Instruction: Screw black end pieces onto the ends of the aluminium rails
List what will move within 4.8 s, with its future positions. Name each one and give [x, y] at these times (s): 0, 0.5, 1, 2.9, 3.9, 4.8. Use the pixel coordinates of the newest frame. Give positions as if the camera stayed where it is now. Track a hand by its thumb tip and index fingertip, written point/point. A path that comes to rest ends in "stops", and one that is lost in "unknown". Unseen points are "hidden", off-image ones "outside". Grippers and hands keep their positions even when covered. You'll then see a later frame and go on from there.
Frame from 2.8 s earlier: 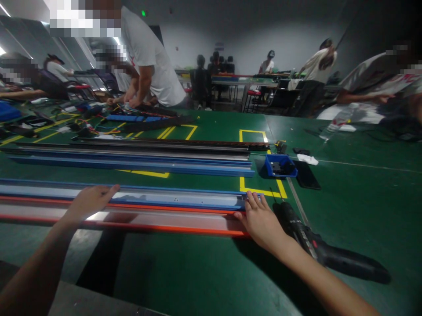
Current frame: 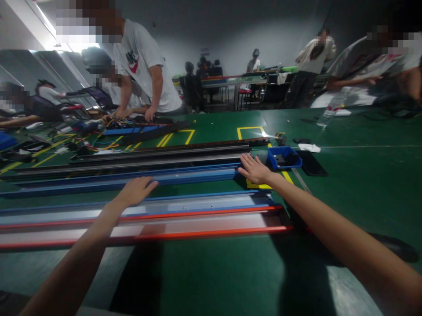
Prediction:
blue aluminium rail: [131, 182] [132, 184] [133, 186] [136, 192] [139, 195] [144, 195]
left hand: [156, 183]/[154, 181] [155, 184]/[153, 182] [155, 187]/[152, 185] [155, 188]/[148, 195] unknown
right hand: [238, 169]/[240, 157] [239, 172]/[240, 160] [240, 177]/[241, 163] [240, 185]/[242, 167] [241, 190]/[244, 171] [240, 161]/[243, 160]

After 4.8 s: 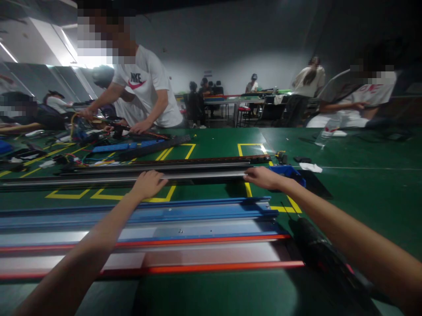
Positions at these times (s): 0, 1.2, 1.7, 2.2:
black-edged silver aluminium rail: [129, 179] [127, 186] [128, 188] [133, 191]
left hand: [167, 181]/[163, 177] [167, 185]/[164, 187] [168, 186]/[162, 189] [171, 191]/[163, 196]
right hand: [242, 180]/[244, 179] [238, 179]/[238, 169] [240, 183]/[239, 172] [244, 187]/[243, 177]

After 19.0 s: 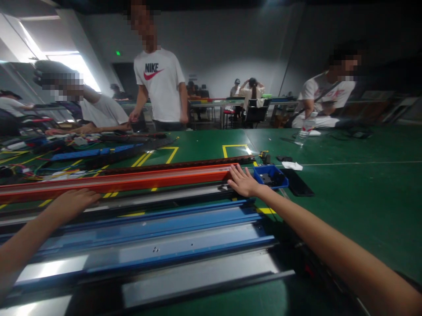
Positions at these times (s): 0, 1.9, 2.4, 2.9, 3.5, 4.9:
blue aluminium rail: [115, 231] [115, 231] [104, 231] [105, 230] [113, 217] [122, 207]
black aluminium rail: [129, 201] [125, 192] stops
left hand: [86, 200]/[100, 197] [112, 208]/[113, 201] [108, 218]/[110, 217] unknown
right hand: [228, 181]/[229, 168] [226, 194]/[225, 174] [226, 195]/[226, 176] [223, 190]/[224, 173] [223, 186]/[225, 169] [223, 179]/[226, 169]

